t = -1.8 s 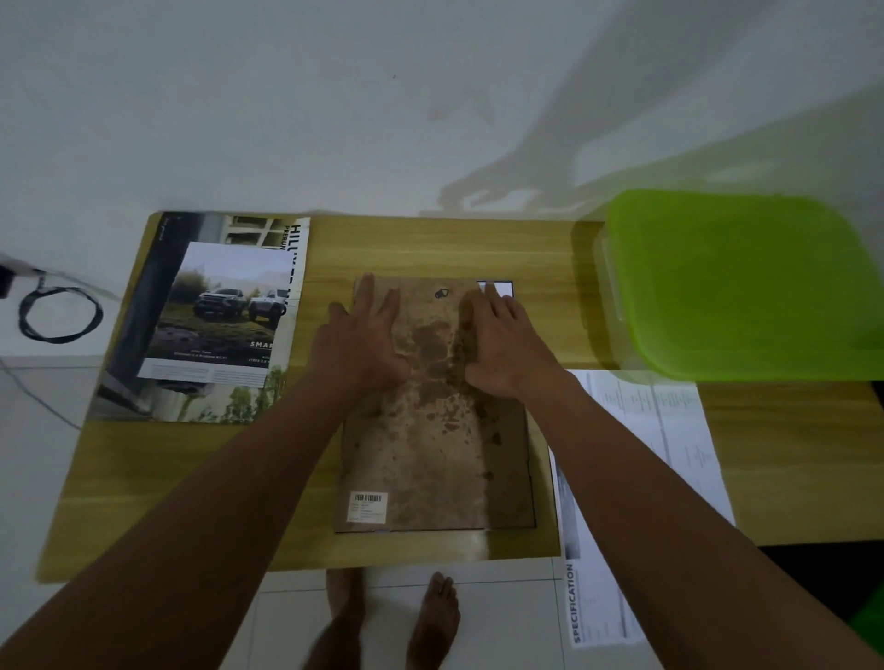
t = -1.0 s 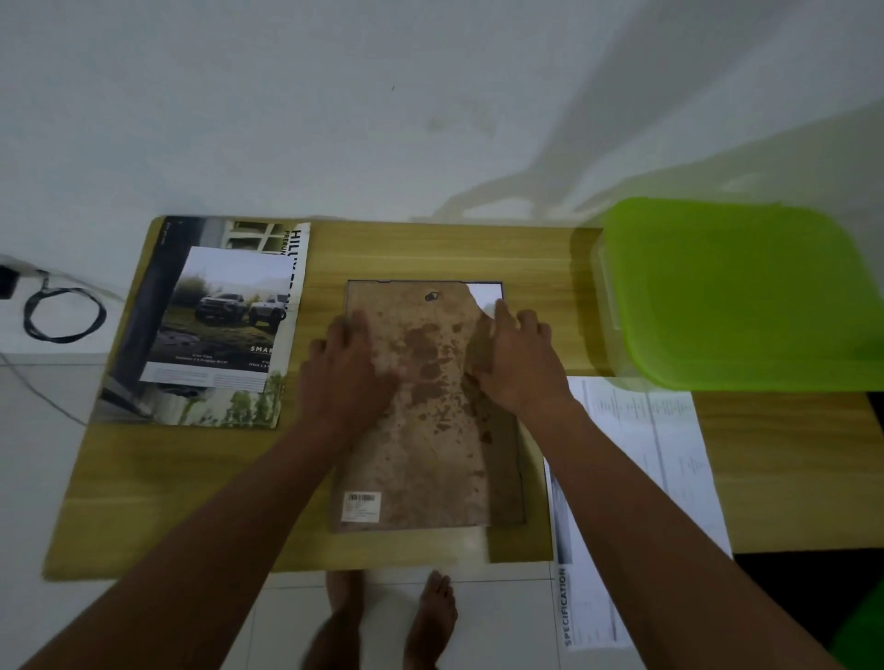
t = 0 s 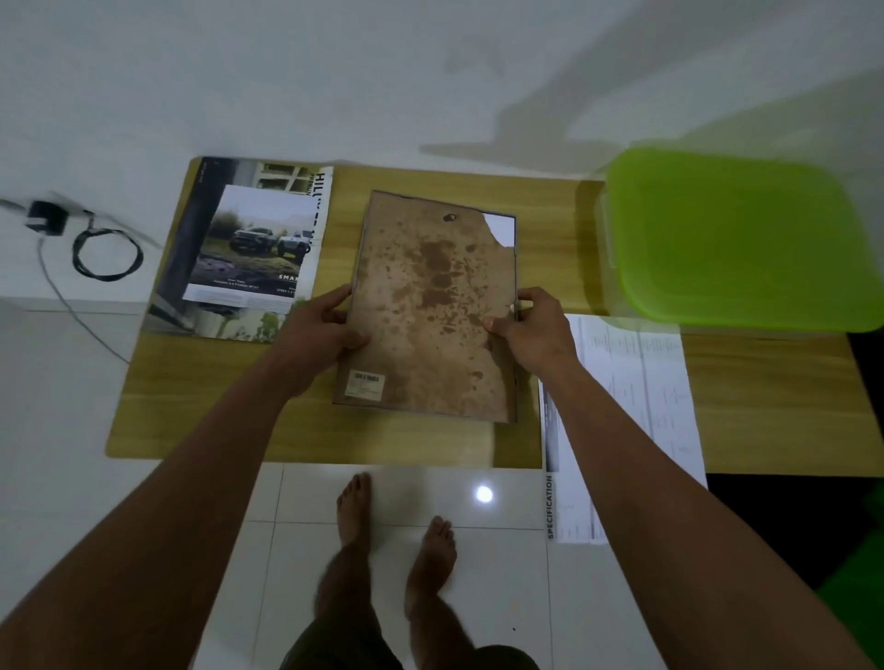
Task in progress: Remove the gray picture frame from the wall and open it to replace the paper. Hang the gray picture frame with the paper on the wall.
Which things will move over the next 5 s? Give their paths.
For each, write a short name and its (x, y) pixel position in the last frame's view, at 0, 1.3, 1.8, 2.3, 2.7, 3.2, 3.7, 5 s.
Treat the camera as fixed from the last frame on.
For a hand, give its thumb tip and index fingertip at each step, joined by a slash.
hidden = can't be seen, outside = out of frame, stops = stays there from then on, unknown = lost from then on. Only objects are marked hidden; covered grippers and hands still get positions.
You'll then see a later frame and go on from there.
gray A4 document frame: (432, 304) (467, 125) hidden hidden hidden hidden hidden hidden
left hand: (365, 336)/(358, 284) (288, 53)/(268, 2) unknown
right hand: (481, 318)/(508, 296) (607, 122)/(633, 26) unknown

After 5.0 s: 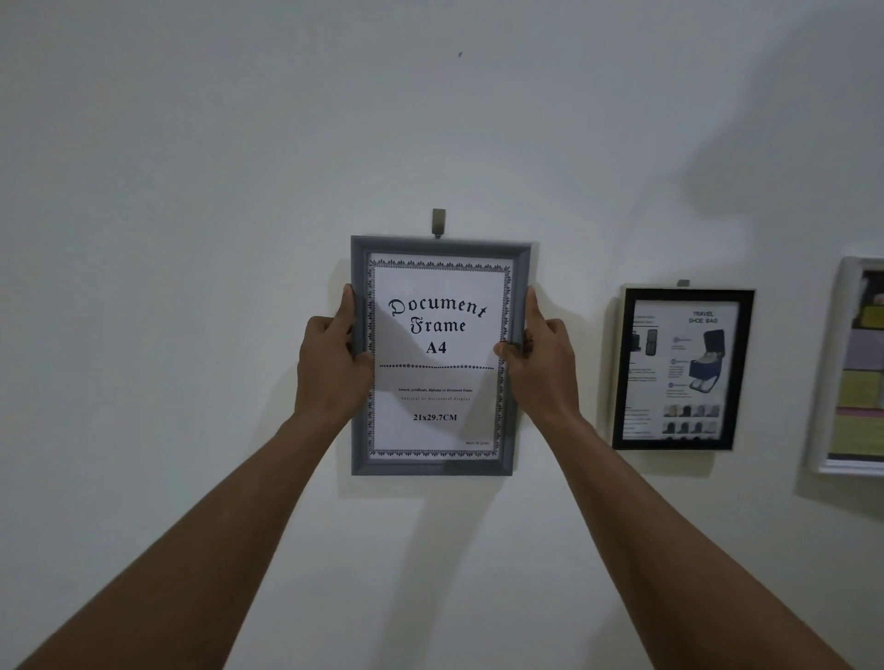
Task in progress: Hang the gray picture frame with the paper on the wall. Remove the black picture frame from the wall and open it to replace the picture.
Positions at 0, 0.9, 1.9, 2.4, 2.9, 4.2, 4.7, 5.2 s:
small black picture frame: (682, 369) (682, 369) (682, 369) (682, 369) (682, 369) (676, 369) (649, 367) (641, 369)
travel shoe bag picture: (682, 369) (682, 369) (682, 369) (682, 369) (682, 369) (676, 369) (649, 367) (641, 369)
left hand: (367, 351)/(341, 279) (358, 348)/(331, 274) (365, 347)/(333, 277) (366, 350)/(336, 284) (371, 348)/(339, 286) (658, 389)/(628, 354) (638, 388)/(634, 353) (619, 384)/(628, 358)
right hand: (505, 339)/(538, 283) (501, 331)/(530, 273) (503, 329)/(534, 283) (507, 327)/(536, 286) (505, 328)/(534, 290) (759, 397)/(767, 370) (756, 384)/(753, 352) (738, 380)/(749, 345)

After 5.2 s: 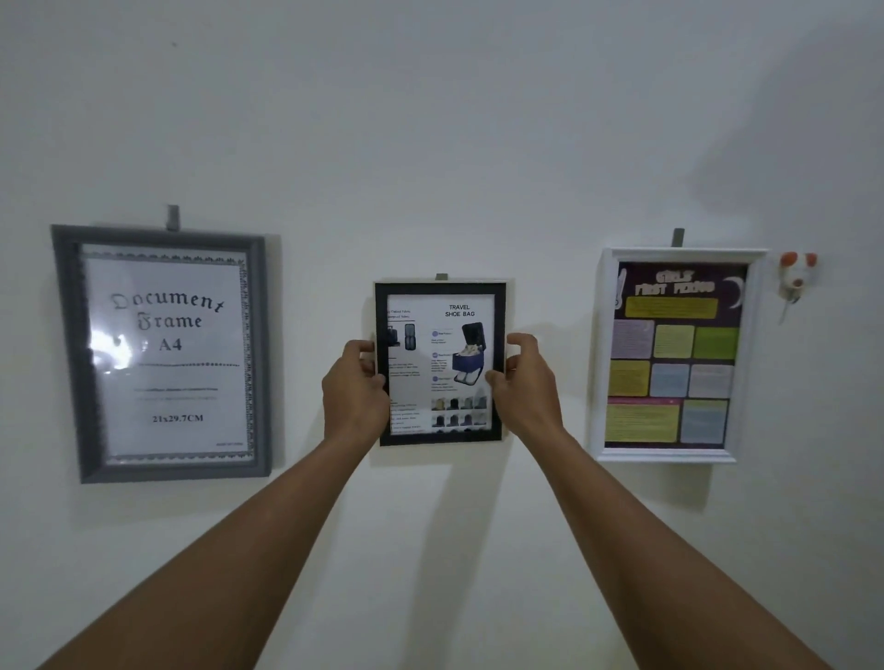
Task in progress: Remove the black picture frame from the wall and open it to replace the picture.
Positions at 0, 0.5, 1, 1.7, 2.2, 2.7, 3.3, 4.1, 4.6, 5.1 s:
small black picture frame: (441, 363) (425, 391) outside outside outside outside outside outside outside outside
travel shoe bag picture: (441, 363) (425, 391) outside outside hidden hidden hidden hidden hidden hidden
left hand: (369, 378)/(378, 353) (356, 397)/(356, 367) outside outside outside outside outside outside outside outside
right hand: (493, 371)/(508, 336) (489, 389)/(498, 353) outside/(455, 664) outside outside outside outside outside outside outside

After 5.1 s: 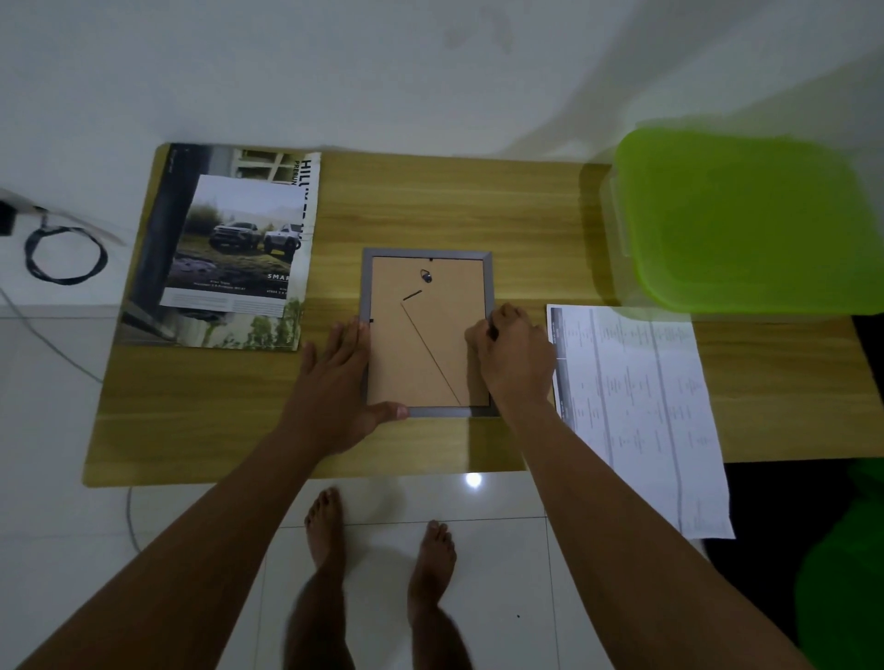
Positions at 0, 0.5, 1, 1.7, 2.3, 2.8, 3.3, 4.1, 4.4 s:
right hand: (490, 320)/(494, 327) (491, 319)/(495, 326) (497, 276)/(498, 267) (433, 251)/(434, 253) (432, 249)/(435, 251) (431, 245)/(435, 255) (378, 316)/(383, 262) stops

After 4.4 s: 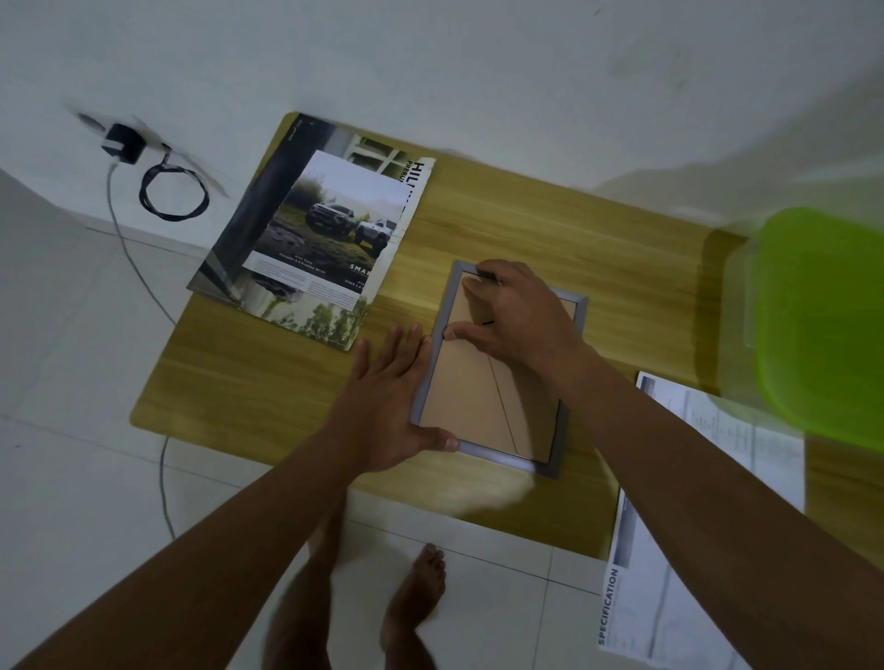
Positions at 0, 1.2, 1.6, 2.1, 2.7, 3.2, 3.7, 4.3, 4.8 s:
small brown backing board with stand: (497, 369) (497, 363) (510, 343) (638, 273) (652, 276) stops
left hand: (461, 437)/(426, 331) (443, 439)/(430, 329) (439, 442)/(430, 326) (444, 429)/(426, 324) stops
right hand: (448, 338)/(475, 285) (495, 370)/(531, 356) (509, 351)/(544, 340) (637, 266)/(682, 259) (628, 286)/(644, 268) (504, 369)/(543, 309) (492, 375)/(547, 304) (498, 365)/(548, 296) (488, 378)/(550, 296)

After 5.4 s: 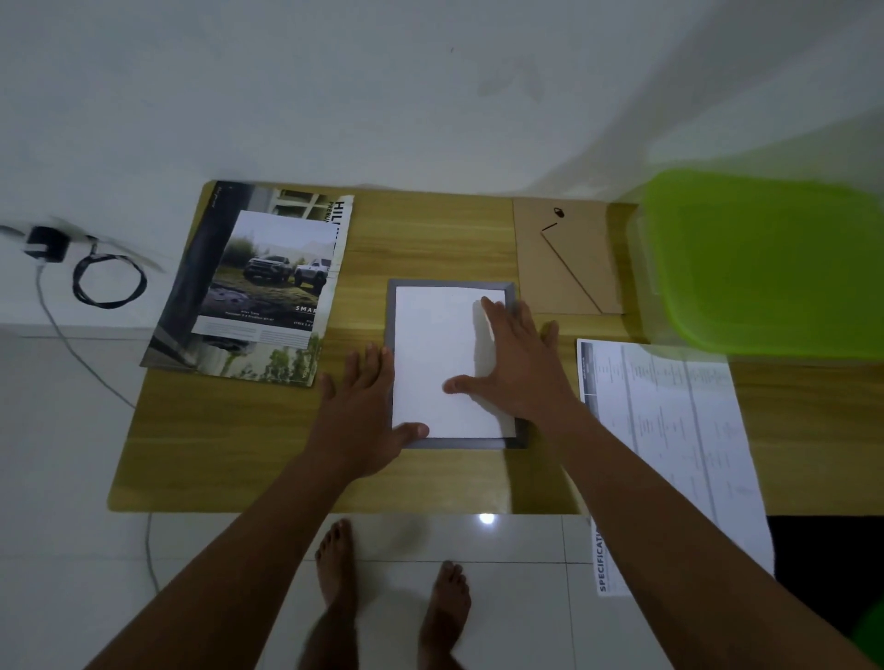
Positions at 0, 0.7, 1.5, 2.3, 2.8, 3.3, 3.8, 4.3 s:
travel shoe bag picture: (452, 362) (454, 354) (475, 278) (588, 436) (633, 436) (633, 436) (656, 438) (656, 438)
left hand: (429, 420)/(385, 340) (416, 377)/(391, 343) (463, 347)/(469, 297) (547, 436)/(554, 380) (626, 437)/(606, 384) (620, 432)/(602, 387) (348, 353)/(329, 329) (237, 299)/(230, 283)
right hand: (442, 378)/(490, 292) (450, 363)/(494, 293) (471, 272)/(450, 289) (648, 416)/(663, 382) (676, 447)/(684, 426) (676, 433)/(685, 396) (423, 336)/(428, 298) (281, 297)/(320, 283)

